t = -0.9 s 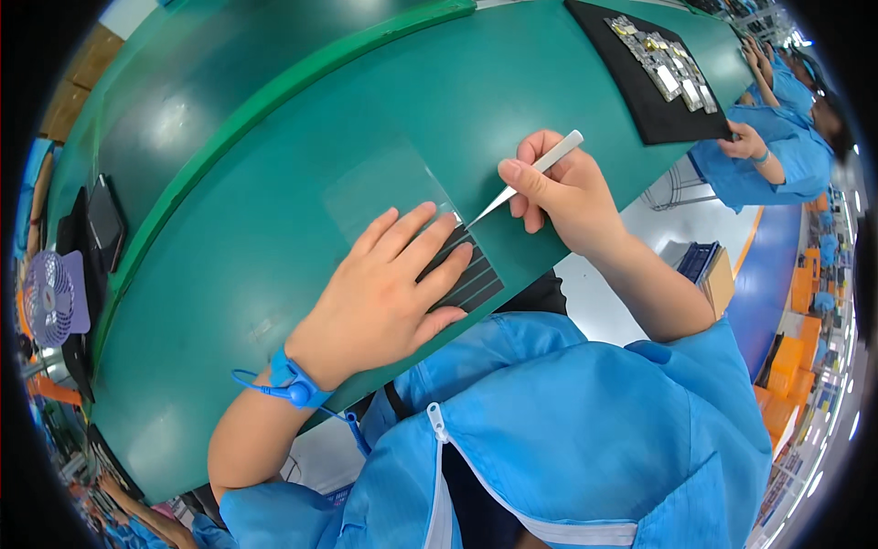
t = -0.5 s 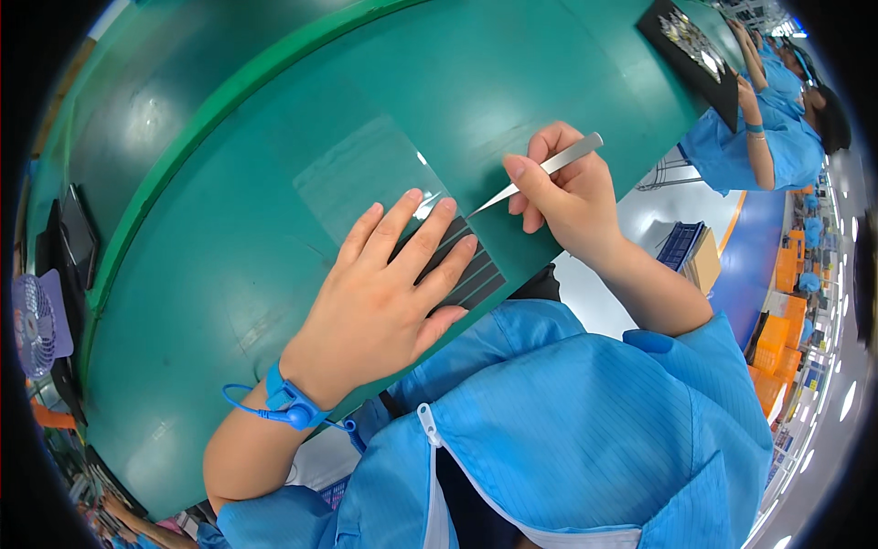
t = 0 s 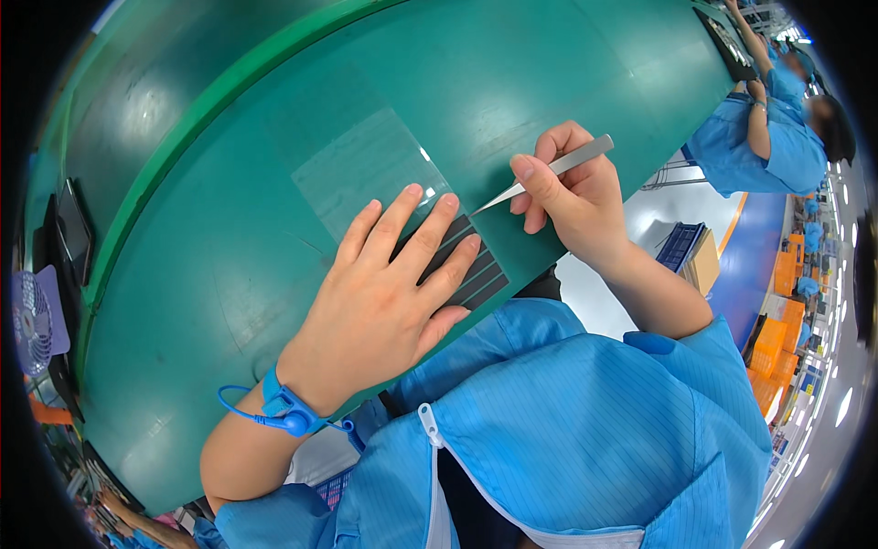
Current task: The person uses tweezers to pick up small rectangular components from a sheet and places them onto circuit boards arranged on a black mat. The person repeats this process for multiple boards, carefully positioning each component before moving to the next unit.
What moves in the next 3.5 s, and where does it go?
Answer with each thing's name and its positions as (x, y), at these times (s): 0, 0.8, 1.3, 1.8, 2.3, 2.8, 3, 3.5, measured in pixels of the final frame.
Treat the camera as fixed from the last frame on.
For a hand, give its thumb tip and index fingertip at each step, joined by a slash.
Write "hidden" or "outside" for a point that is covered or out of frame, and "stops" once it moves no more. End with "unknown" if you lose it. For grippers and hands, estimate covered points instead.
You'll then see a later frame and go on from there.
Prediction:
silver metal tweezers: (543, 174) (543, 172) (558, 129) (384, 15) (416, 9) (411, 17) (421, 22) (418, 14)
small black rectangular component: hidden (467, 220) (481, 166) (316, 39) (359, 36) (366, 44) (380, 50) (375, 35)
left hand: (451, 316)/(469, 248) (453, 315)/(472, 246) (462, 311)/(482, 245) (538, 314)/(558, 257) (513, 256)/(492, 176) (515, 277)/(539, 249) (520, 260)/(530, 243) (518, 261)/(525, 248)
right hand: (520, 162)/(535, 165) (521, 162)/(536, 164) (564, 98)/(564, 112) outside/(392, 5) outside/(427, 3) outside/(418, 9) outside/(430, 11) outside/(428, 8)

